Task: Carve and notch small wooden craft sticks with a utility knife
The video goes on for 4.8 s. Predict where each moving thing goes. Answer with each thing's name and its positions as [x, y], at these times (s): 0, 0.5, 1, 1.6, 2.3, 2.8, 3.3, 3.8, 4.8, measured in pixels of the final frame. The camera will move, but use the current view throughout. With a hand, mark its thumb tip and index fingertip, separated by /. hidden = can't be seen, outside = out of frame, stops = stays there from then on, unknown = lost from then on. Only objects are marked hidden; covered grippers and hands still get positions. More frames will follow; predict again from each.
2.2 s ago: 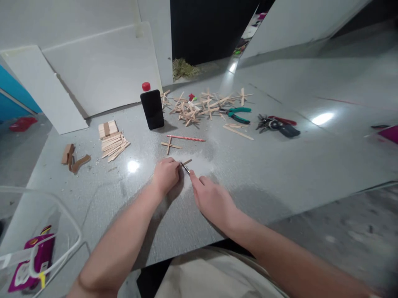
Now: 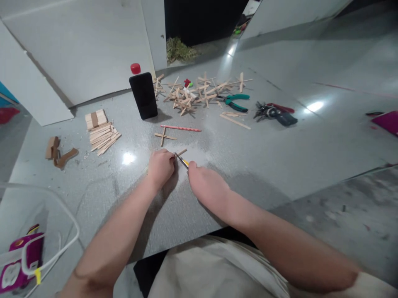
yellow and black utility knife: [186, 164] [185, 163] [188, 168] [187, 164] [188, 165] [188, 164] [191, 165] [199, 162] [218, 183]
flat wooden craft stick: [180, 154] [180, 154] [180, 153] [181, 153] [182, 154] [182, 154] [183, 154] [182, 152] [214, 161]
right hand: [200, 175]/[194, 173] [196, 173]/[192, 171] [197, 177]/[195, 176] [194, 173]/[193, 172] [194, 174]/[193, 172] [196, 173]/[194, 173] [193, 173]/[195, 171] [203, 168]/[200, 168] [210, 189]/[207, 180]

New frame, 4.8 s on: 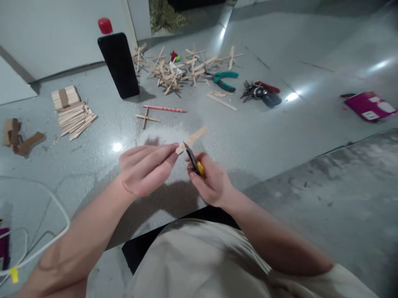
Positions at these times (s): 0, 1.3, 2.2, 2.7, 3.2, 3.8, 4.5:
yellow and black utility knife: [197, 165] [215, 157] [276, 140] [288, 141] [225, 176] [211, 171] [212, 169]
flat wooden craft stick: [192, 140] [181, 126] [213, 158] [223, 155] [224, 155] [214, 148] [213, 145]
left hand: [173, 156]/[172, 162] [168, 142]/[166, 154] [183, 174]/[184, 182] [206, 167]/[203, 172] [197, 165]/[196, 183] [191, 163]/[198, 176] [194, 160]/[195, 171]
right hand: [189, 171]/[187, 162] [199, 169]/[198, 170] [219, 157]/[209, 153] [224, 154]/[214, 150] [228, 189]/[203, 178] [215, 180]/[193, 178] [216, 180]/[195, 178]

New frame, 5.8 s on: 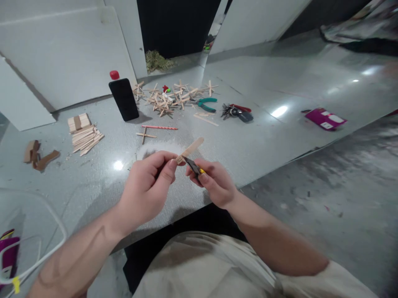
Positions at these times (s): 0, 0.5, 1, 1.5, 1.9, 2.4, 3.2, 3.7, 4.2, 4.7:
yellow and black utility knife: [197, 170] [198, 169] [198, 171] [202, 173] [201, 174] [203, 174] [201, 174] [199, 173] [194, 172] [191, 175]
flat wooden craft stick: [190, 150] [186, 148] [189, 150] [187, 149] [186, 149] [183, 147] [193, 156] stops
left hand: [176, 161]/[183, 169] [175, 163]/[180, 173] [177, 162]/[185, 174] [173, 163]/[183, 167] [173, 163]/[182, 166] [173, 159]/[182, 163] [183, 171]/[189, 177] [183, 171]/[191, 174] [182, 171]/[185, 188] [182, 173]/[185, 191]
right hand: [197, 175]/[186, 178] [192, 174]/[191, 176] [196, 177]/[190, 176] [198, 179]/[194, 180] [198, 180]/[195, 180] [202, 170]/[193, 171] [198, 177]/[185, 174] [196, 175]/[181, 171] [192, 175]/[182, 172] [189, 175]/[183, 177]

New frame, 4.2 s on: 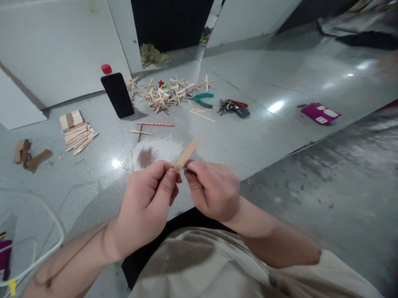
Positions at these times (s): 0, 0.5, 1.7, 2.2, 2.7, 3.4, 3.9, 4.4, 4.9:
yellow and black utility knife: [188, 171] [185, 173] [189, 170] [188, 173] [185, 169] [180, 160] [181, 158] [196, 154] [191, 151]
flat wooden craft stick: [186, 155] [186, 156] [188, 156] [188, 157] [182, 155] [177, 147] [178, 147] [182, 154] [179, 157]
left hand: [175, 169]/[180, 186] [176, 171]/[179, 190] [177, 170]/[183, 185] [176, 174]/[181, 186] [174, 171]/[179, 186] [171, 160]/[175, 175] [172, 156]/[175, 170] [176, 161]/[176, 171] [169, 162]/[170, 162]
right hand: [186, 174]/[176, 170] [183, 173]/[178, 175] [187, 170]/[180, 172] [188, 173]/[180, 173] [184, 171]/[175, 172] [177, 165]/[174, 167] [179, 162]/[176, 165] [183, 156]/[180, 147] [182, 156]/[184, 159]

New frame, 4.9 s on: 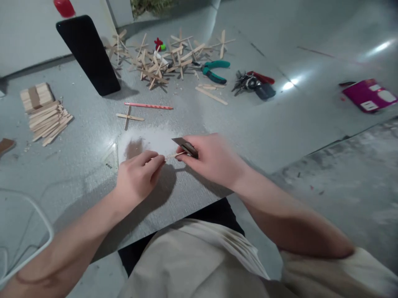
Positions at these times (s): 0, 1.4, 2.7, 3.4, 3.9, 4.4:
yellow and black utility knife: [190, 149] [180, 175] [171, 164] [179, 165] [176, 151] [172, 150]
flat wooden craft stick: [174, 156] [168, 158] [168, 157] [168, 158] [165, 157] [165, 160]
left hand: [161, 162]/[162, 161] [158, 171]/[161, 172] [158, 169]/[161, 177] [158, 169]/[160, 176] [158, 169]/[156, 169] [161, 168]/[158, 159]
right hand: [177, 155]/[180, 158] [187, 179]/[174, 167] [189, 177]/[172, 165] [188, 173]/[173, 159] [178, 159]/[165, 149] [172, 157]/[162, 152]

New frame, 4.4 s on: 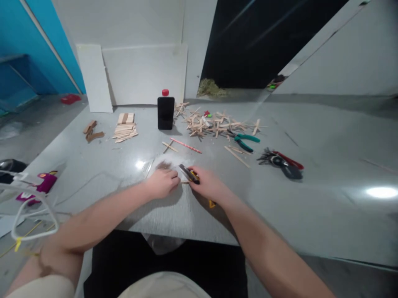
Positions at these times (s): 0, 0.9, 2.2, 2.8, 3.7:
left hand: [178, 188]/[180, 179] [180, 177]/[178, 176] [170, 166]/[170, 167] [165, 260]/[175, 266] [108, 238]/[105, 229]

